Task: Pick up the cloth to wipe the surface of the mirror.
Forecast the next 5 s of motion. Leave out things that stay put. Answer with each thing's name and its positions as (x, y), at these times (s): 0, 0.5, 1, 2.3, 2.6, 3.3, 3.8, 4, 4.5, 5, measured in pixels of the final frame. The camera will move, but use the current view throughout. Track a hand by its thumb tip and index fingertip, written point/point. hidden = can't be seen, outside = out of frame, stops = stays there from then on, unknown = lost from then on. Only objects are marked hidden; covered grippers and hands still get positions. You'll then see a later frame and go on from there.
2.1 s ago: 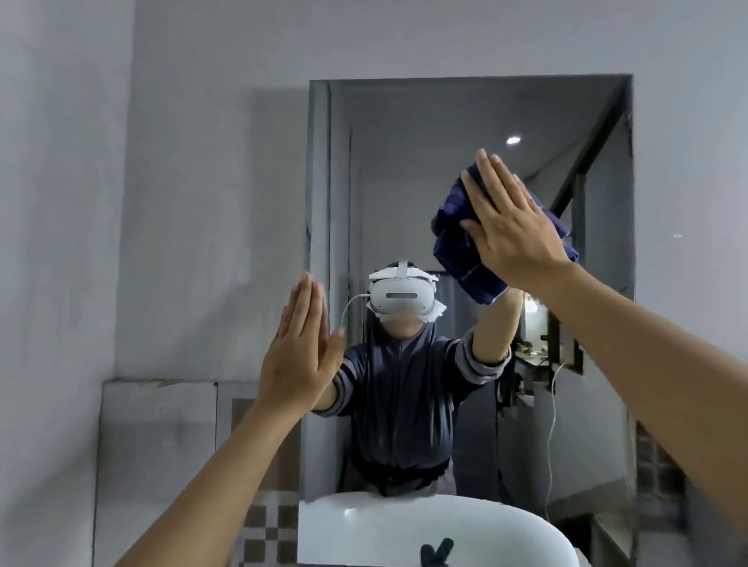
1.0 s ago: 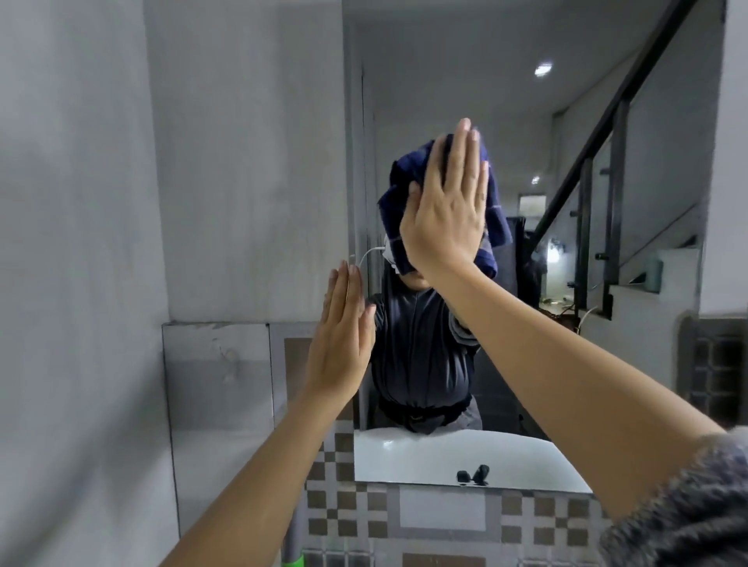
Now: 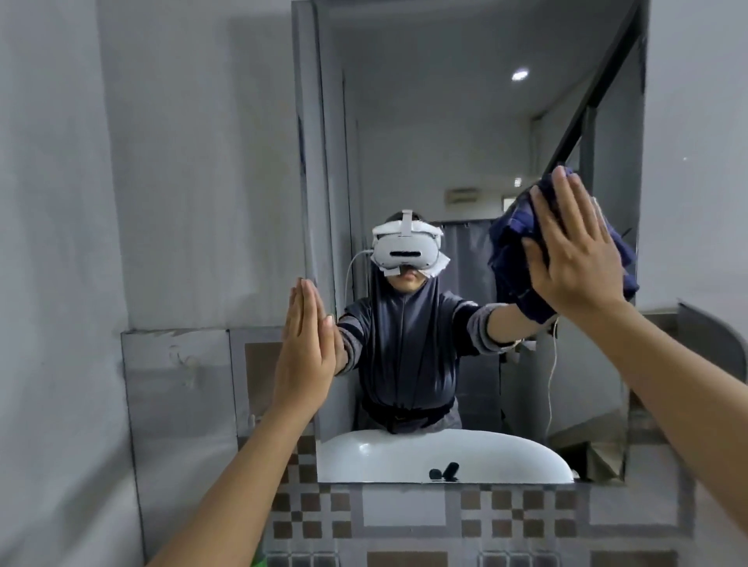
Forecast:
dark blue plaid cloth: (559, 246) (539, 307) (433, 297) (559, 346) (540, 369) (376, 355) (526, 383) (575, 396) (562, 420) (440, 445)
left hand: (331, 316)/(308, 279) (335, 331)/(311, 291) (336, 359)/(309, 319) (334, 368)/(310, 332) (337, 379)/(311, 342) (338, 404)/(306, 365) (334, 398)/(310, 362) (333, 395)/(310, 361) (329, 350)/(319, 308) (320, 351)/(316, 311)
right hand: (529, 232)/(542, 186) (542, 272)/(589, 249) (409, 274)/(440, 239) (567, 320)/(604, 291) (552, 346)/(596, 339) (343, 354)/(339, 312) (496, 376)/(495, 333) (556, 377)/(569, 339) (578, 403)/(616, 403) (444, 428)/(485, 419)

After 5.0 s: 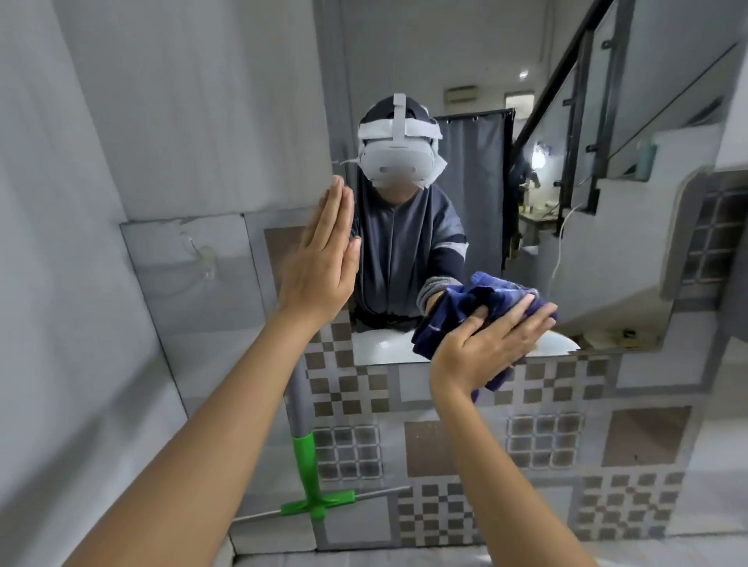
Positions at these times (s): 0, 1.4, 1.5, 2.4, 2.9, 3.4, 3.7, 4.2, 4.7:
dark blue plaid cloth: (479, 324) (613, 341) (604, 344) (406, 366) (410, 369) (368, 417) (319, 453) (233, 488) (224, 424)
left hand: (351, 232)/(343, 185) (377, 281)/(351, 239) (378, 281)/(352, 240) (359, 304)/(350, 263) (372, 356)/(375, 340) (339, 365)/(348, 353) (274, 440)/(270, 420) (195, 435)/(201, 412) (184, 368)/(182, 355)
right hand: (485, 307)/(527, 296) (622, 330)/(663, 313) (612, 331)/(652, 322) (384, 359)/(394, 328) (388, 367)/(392, 330) (380, 397)/(400, 362) (324, 391)/(318, 360) (223, 409)/(203, 383) (229, 366)/(222, 344)

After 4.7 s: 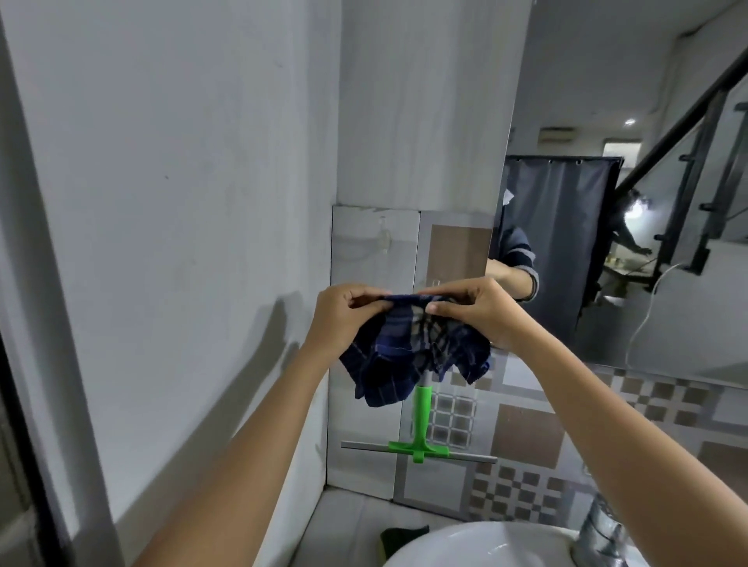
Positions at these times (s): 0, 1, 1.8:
dark blue plaid cloth: (411, 345) (383, 258) (381, 267)
left hand: (389, 303)/(395, 293) (364, 219)/(369, 209) (374, 228)/(377, 217)
right hand: (425, 307)/(416, 293) (401, 214)/(395, 210) (385, 223)/(387, 215)

